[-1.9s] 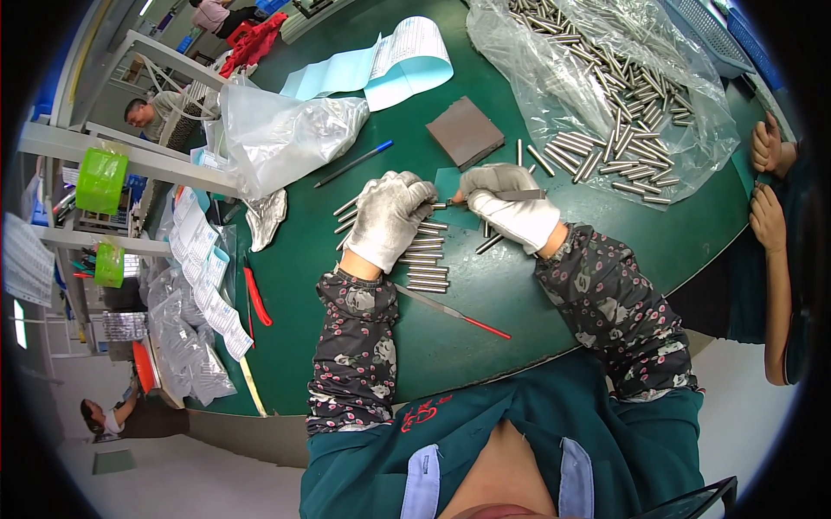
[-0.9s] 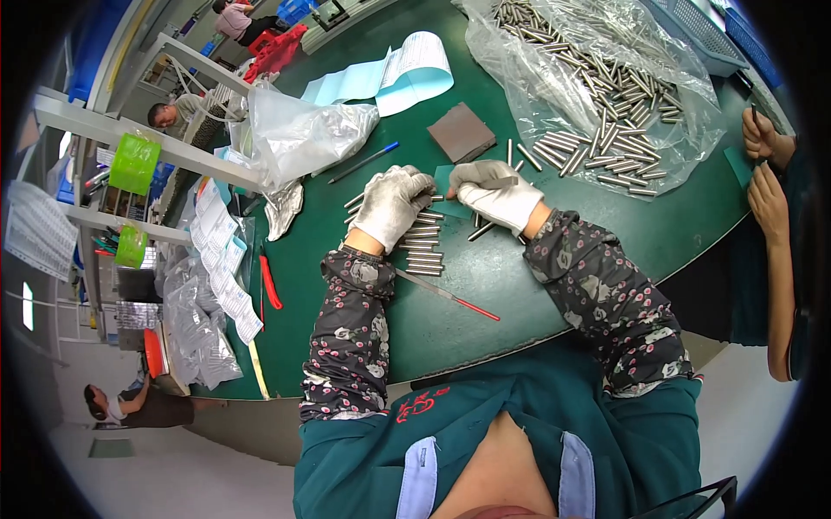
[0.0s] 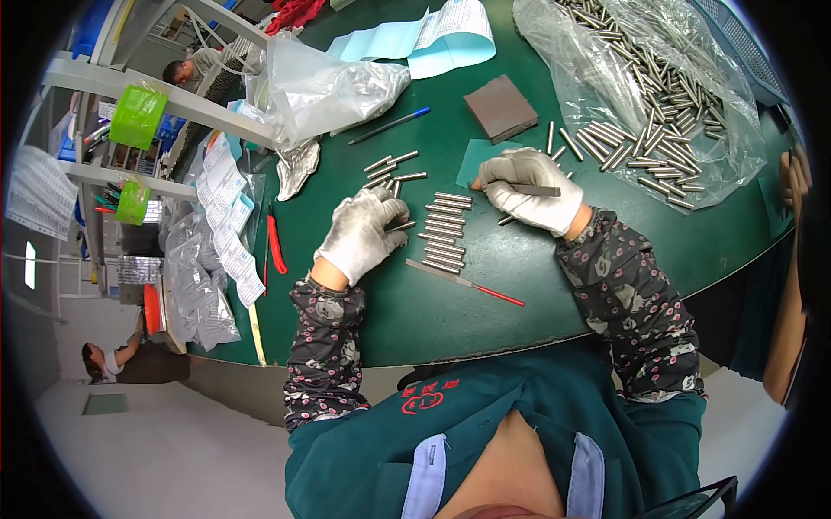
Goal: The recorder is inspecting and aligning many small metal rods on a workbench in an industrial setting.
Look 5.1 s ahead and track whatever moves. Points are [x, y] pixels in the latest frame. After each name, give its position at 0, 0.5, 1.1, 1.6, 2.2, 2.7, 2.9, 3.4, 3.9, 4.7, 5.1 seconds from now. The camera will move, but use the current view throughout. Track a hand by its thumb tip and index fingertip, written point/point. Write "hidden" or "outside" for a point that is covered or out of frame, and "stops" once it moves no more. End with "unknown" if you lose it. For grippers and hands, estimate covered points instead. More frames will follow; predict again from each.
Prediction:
flat metal scraper blade: [526, 189] [524, 190] [533, 174] [529, 175] [529, 176] [524, 182] [525, 181] [533, 172] [531, 175] [529, 178] [536, 176]
small steel rod: [400, 227] [450, 161] [457, 177] [464, 183] [463, 182] [460, 196] stops
small steel rod: hidden hidden hidden hidden hidden hidden [407, 176] [454, 183] [458, 184] stops
small steel rod: [506, 219] [506, 219] [506, 219] [536, 250] [538, 258] stops
left hand: [398, 235]/[402, 216] [444, 169]/[447, 152] [447, 183]/[451, 170] [454, 190]/[457, 178] [454, 190]/[457, 178] [412, 177]/[417, 164] [399, 197]/[400, 176] [448, 183]/[455, 172] stops
right hand: [492, 188]/[483, 183] [496, 190]/[487, 186] [495, 173]/[487, 178] [495, 176]/[485, 181] [495, 175]/[485, 180] [491, 181]/[487, 180] [492, 180]/[489, 182] [496, 171]/[486, 177] stops

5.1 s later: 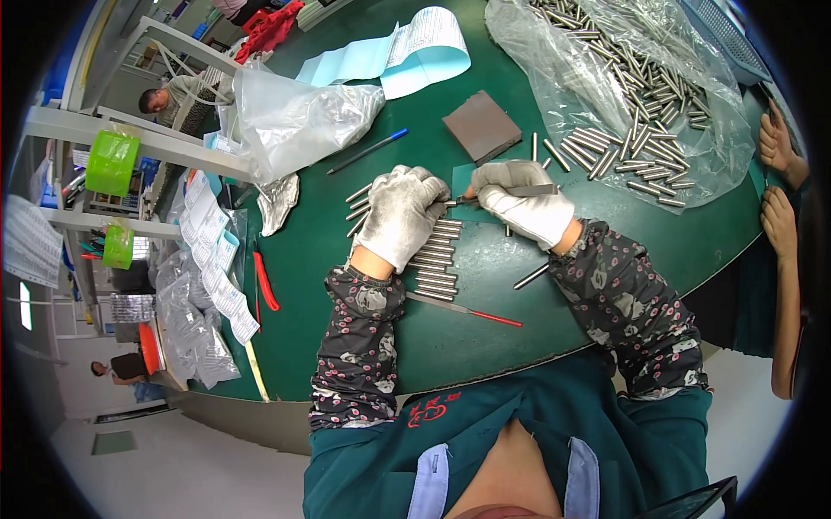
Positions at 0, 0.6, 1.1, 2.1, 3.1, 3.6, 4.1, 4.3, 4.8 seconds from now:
small steel rod: [445, 204] [444, 201] [446, 200] [445, 201] [444, 202] [443, 201] [445, 201] [444, 201] [422, 209]
left hand: [437, 207]/[441, 198] [436, 205]/[440, 195] [440, 205]/[443, 192] [437, 204]/[442, 193] [435, 204]/[441, 191] [436, 204]/[441, 193] [437, 202]/[442, 192] [436, 202]/[442, 191] [421, 213]/[429, 199]

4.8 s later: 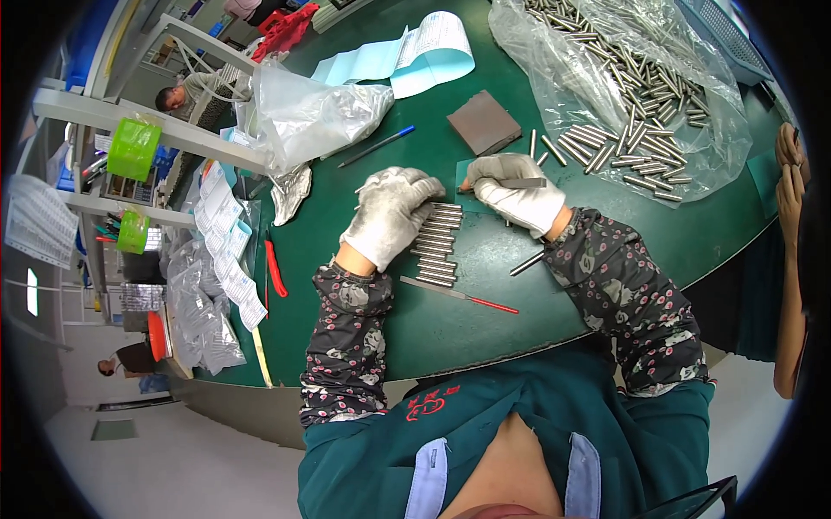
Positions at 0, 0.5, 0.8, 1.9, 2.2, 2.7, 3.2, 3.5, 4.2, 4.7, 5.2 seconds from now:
small steel rod: hidden [389, 213] [396, 214] [452, 195] [453, 194] stops
small steel rod: hidden [394, 177] [394, 177] [437, 147] [436, 130] stops
left hand: [427, 205]/[436, 192] [385, 229]/[358, 211] [389, 223]/[378, 200] [442, 197]/[445, 185] [447, 197]/[447, 186] [446, 196]/[447, 186] stops

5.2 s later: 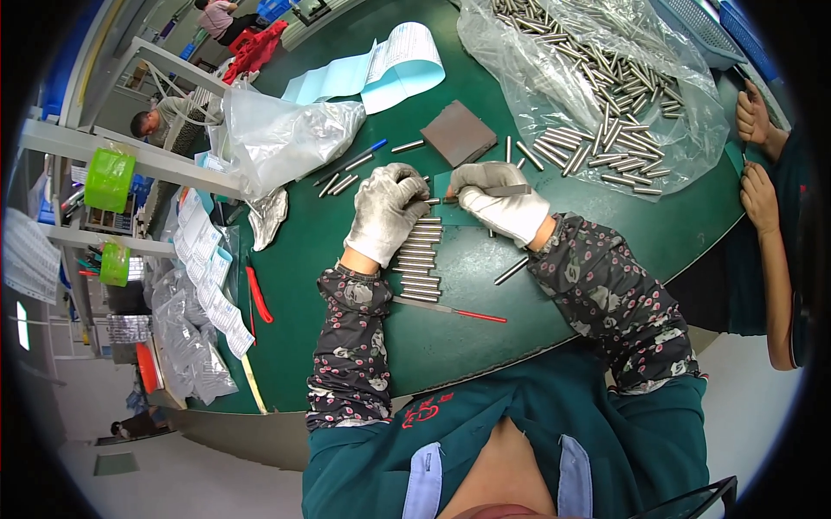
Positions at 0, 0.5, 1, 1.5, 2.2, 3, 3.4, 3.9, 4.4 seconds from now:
flat metal scraper blade: [497, 191] [497, 192] [499, 193] [493, 203] [499, 192] [483, 203] [479, 205] [491, 193] [497, 186]
small steel rod: hidden hidden hidden hidden hidden hidden hidden [399, 200] [426, 203]
right hand: [461, 192]/[454, 198] [462, 193]/[453, 197] [462, 194]/[453, 198] [454, 205]/[452, 203] [459, 197]/[450, 199] [450, 204]/[450, 202] [449, 208]/[448, 206] [455, 195]/[449, 198] [457, 191]/[450, 197]

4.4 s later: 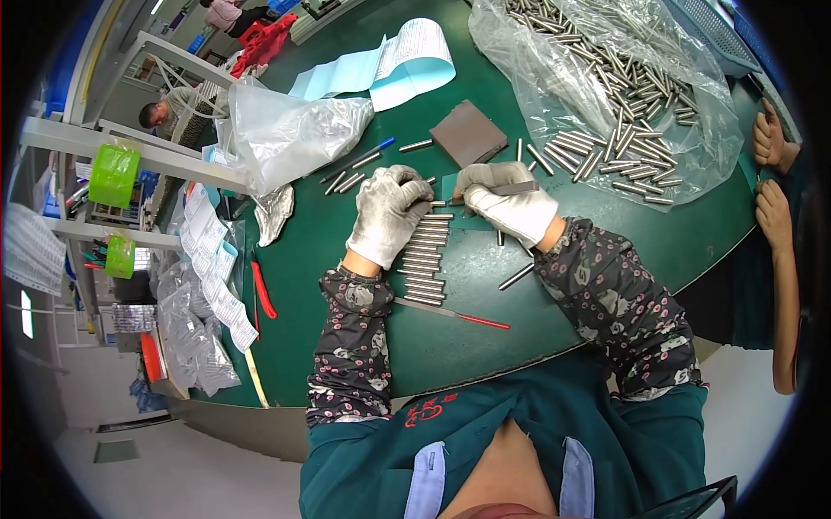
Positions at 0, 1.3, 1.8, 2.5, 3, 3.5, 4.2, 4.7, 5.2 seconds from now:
small steel rod: hidden hidden hidden hidden hidden hidden hidden [416, 191] [436, 198]

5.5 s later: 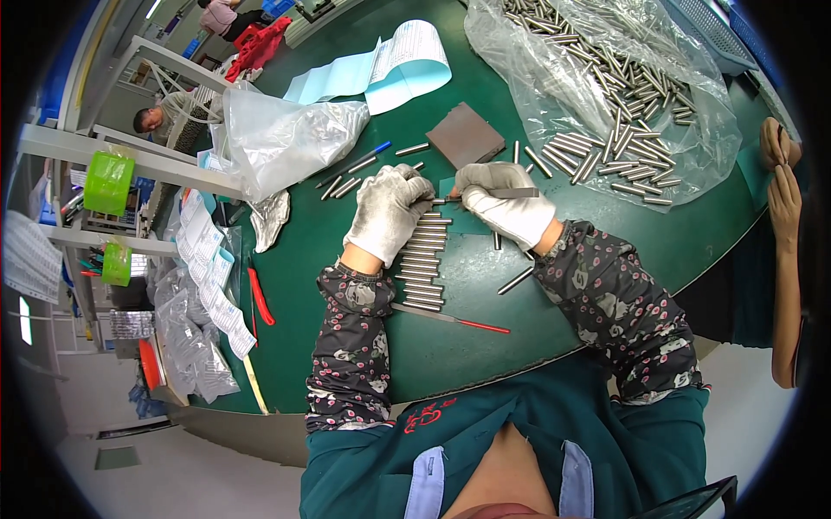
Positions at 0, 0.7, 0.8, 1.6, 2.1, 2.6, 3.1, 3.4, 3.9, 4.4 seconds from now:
small steel rod: [415, 166] [415, 166] [415, 166] [415, 166] [415, 166] [406, 155] [421, 181] [433, 193] [437, 198] hidden
small steel rod: [412, 149] [412, 149] [412, 149] [412, 149] [412, 149] [412, 149] [432, 174] [438, 176] stops
left hand: [423, 204]/[427, 194] [428, 204]/[430, 191] [427, 205]/[430, 193] [428, 204]/[431, 195] [423, 205]/[427, 193] [396, 179]/[392, 162] [412, 186]/[414, 168] [426, 196]/[431, 181] [432, 199]/[435, 188] unknown

